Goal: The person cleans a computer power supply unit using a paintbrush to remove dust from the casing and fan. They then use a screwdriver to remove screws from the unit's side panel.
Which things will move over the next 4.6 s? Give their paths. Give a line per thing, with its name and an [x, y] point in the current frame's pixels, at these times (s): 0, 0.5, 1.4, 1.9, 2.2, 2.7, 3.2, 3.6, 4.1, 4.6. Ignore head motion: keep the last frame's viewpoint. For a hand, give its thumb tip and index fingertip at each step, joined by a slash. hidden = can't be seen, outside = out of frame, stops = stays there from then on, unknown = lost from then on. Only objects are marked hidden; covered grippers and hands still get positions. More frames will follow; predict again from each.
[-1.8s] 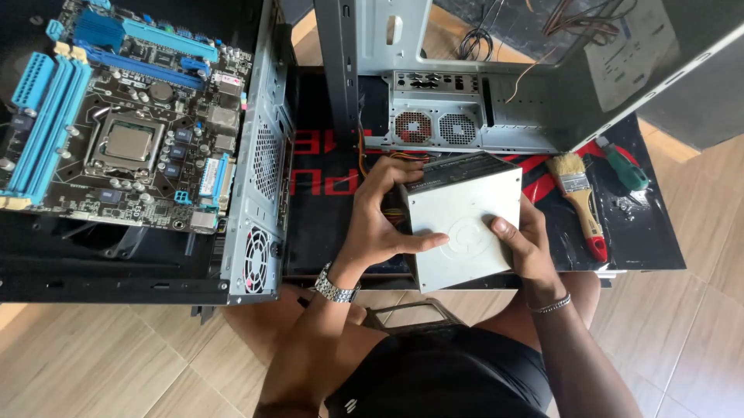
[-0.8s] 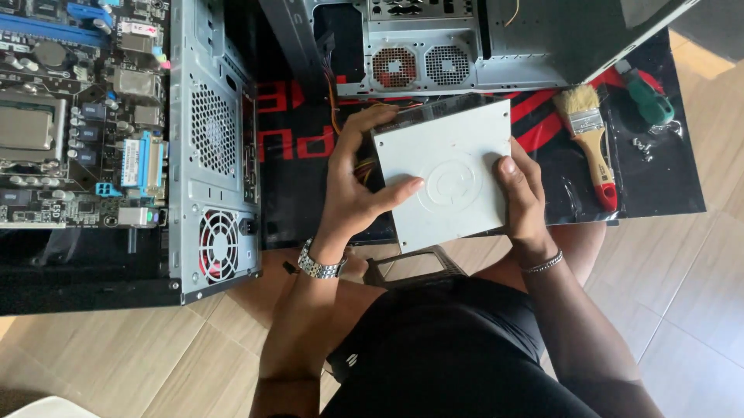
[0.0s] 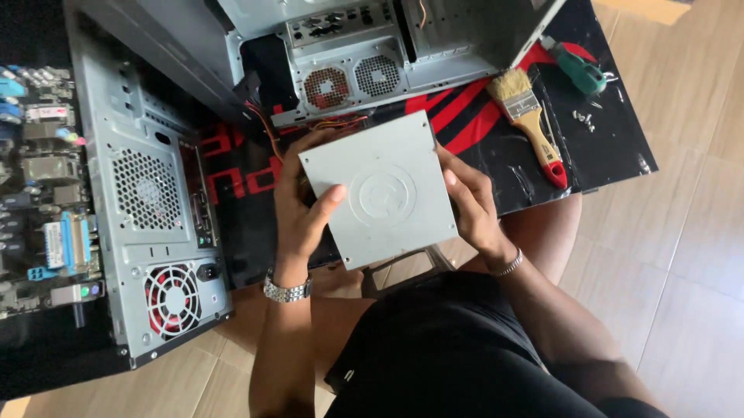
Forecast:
power supply unit with coloured cables: [377, 188] [396, 207] [398, 207] [381, 225] [377, 232] [405, 226] [404, 224] [400, 233] [351, 258] hidden
grey metal power supply cover: [379, 190] [401, 209] [472, 141] [444, 225] [436, 214] [445, 162] [446, 156] [460, 163] [414, 170] [421, 197]
left hand: [345, 187]/[325, 136] [351, 182]/[341, 147] [335, 182]/[328, 165] [361, 211]/[347, 167] [365, 212]/[324, 153] [357, 180]/[361, 175] [360, 179]/[363, 176] [397, 235]/[356, 148] [413, 313]/[257, 160] [423, 275]/[349, 272]
right hand: [450, 173]/[428, 139] [440, 225]/[463, 145] [513, 266]/[500, 96] [491, 305]/[399, 201] [520, 237]/[386, 193] [509, 249]/[446, 127] [468, 245]/[459, 125] [519, 222]/[503, 106] [506, 171]/[456, 79] [440, 137]/[434, 113]

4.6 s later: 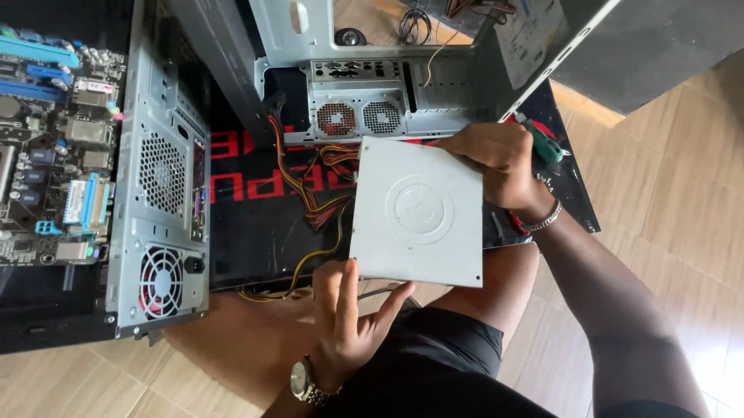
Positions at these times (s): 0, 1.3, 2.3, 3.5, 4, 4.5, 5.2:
power supply unit with coloured cables: hidden [414, 225] [407, 194] [397, 189] [401, 189] [405, 182] [395, 187]
grey metal power supply cover: [418, 211] [416, 219] [403, 193] [391, 202] [365, 236] [391, 237] [396, 233]
left hand: [410, 281]/[351, 264] [400, 282]/[385, 265] [394, 254]/[354, 203] [339, 244]/[346, 250] [297, 241]/[297, 229] [318, 257]/[320, 249] [329, 272]/[332, 259]
right hand: [438, 166]/[437, 146] [464, 194]/[431, 162] [435, 236]/[462, 176] [437, 233]/[462, 197] [441, 237]/[451, 200] [448, 291]/[468, 200] [438, 272]/[465, 203]

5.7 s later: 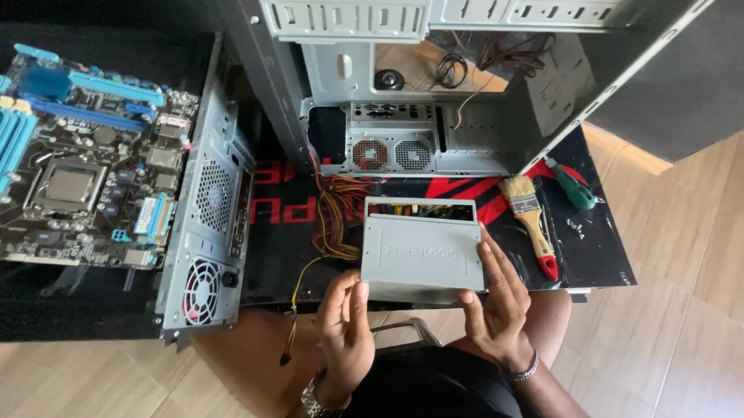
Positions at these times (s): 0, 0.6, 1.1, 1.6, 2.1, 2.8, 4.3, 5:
power supply unit with coloured cables: [421, 218] [424, 229] [427, 234] [428, 236] [423, 238] [429, 241] [413, 256] [372, 273]
grey metal power supply cover: [422, 255] [423, 247] [425, 239] [428, 240] [423, 239] [429, 241] [417, 257] [374, 278]
left hand: [360, 290]/[366, 278] [391, 273]/[360, 223] [397, 261]/[377, 218] [405, 260]/[385, 222] [394, 266]/[376, 223] [408, 277]/[370, 211] [374, 305]/[312, 234] [373, 332]/[310, 243]
right hand: [463, 294]/[483, 244] [469, 278]/[482, 238] [469, 272]/[483, 229] [474, 271]/[484, 232] [470, 278]/[479, 237] [475, 272]/[490, 206] [444, 287]/[449, 211] [388, 313]/[390, 272]

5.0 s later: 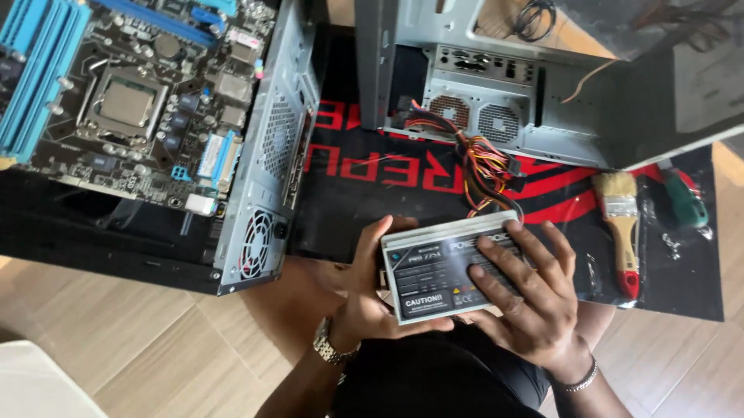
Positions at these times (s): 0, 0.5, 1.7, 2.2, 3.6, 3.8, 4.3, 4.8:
power supply unit with coloured cables: [453, 267] [450, 269] [445, 264] [447, 240] [468, 275] [472, 271] [490, 226] [491, 216]
grey metal power supply cover: [455, 273] [451, 275] [447, 268] [447, 242] [468, 274] [472, 269] [490, 225] [492, 215]
left hand: [443, 332]/[388, 219] [423, 328]/[388, 211] [422, 320]/[400, 230] [439, 296]/[393, 214] [456, 303]/[449, 264] [473, 310]/[462, 276] [516, 330]/[486, 337] [520, 274]/[504, 191]
right hand: [463, 314]/[473, 269] [456, 311]/[473, 277] [458, 314]/[500, 204] [459, 293]/[489, 185] [520, 296]/[553, 225] [521, 280]/[540, 213] [535, 223]/[535, 174] [528, 210]/[532, 164]

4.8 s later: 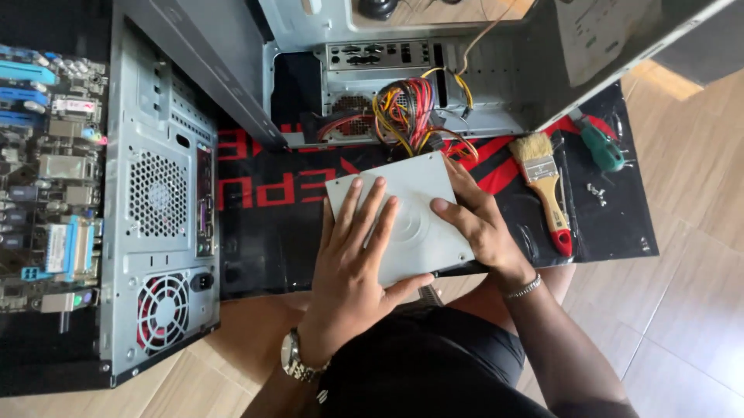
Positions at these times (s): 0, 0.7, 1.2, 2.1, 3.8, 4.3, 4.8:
power supply unit with coloured cables: [399, 221] [405, 223] [409, 242] [380, 260] [360, 271] [361, 268] [366, 272]
grey metal power supply cover: [399, 219] [405, 222] [409, 241] [380, 256] [360, 266] [361, 264] [366, 268]
wooden paintbrush with red tip: [544, 188] [543, 190] [562, 232] [524, 358] [473, 319] [432, 353] [423, 328]
left hand: [435, 274]/[396, 197] [463, 290]/[457, 226] [446, 312]/[455, 284] [443, 330]/[365, 262] [381, 316]/[351, 282] [383, 309]/[350, 280] [417, 325]/[356, 282]
right hand: [435, 204]/[433, 154] [545, 246]/[559, 235] [633, 269]/[646, 268] [469, 357]/[460, 336] [436, 308]/[413, 279] [427, 332]/[426, 333] [453, 252]/[458, 252]

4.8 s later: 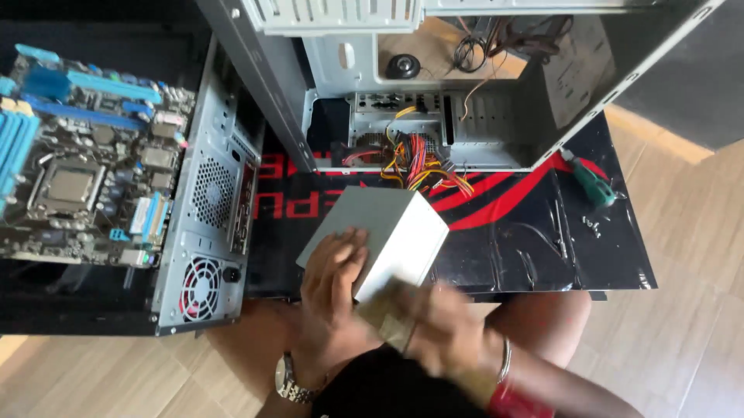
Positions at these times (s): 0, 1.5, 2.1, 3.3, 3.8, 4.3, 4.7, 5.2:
power supply unit with coloured cables: [374, 247] [426, 242] [449, 266] [473, 256] [473, 259] [471, 254] [477, 256] [465, 257]
grey metal power supply cover: [374, 244] [425, 203] [439, 226] [455, 228] [454, 226] [453, 219] [458, 221] [450, 220]
wooden paintbrush with red tip: [430, 354] [548, 283] [569, 298] [471, 363] [542, 322] [563, 296] [514, 343] [567, 295]
left hand: [416, 300]/[365, 251] [414, 271]/[394, 195] [431, 301]/[406, 244] [465, 296]/[451, 251] [472, 287]/[452, 248] [475, 287]/[449, 245] [469, 284]/[450, 243] [478, 292]/[446, 248]
right hand: [461, 275]/[466, 276] [523, 277]/[541, 253] [544, 280]/[542, 238] [486, 342]/[482, 324] [540, 248]/[531, 252] [526, 268]/[523, 260] [504, 274]/[521, 283] [528, 270]/[527, 259]

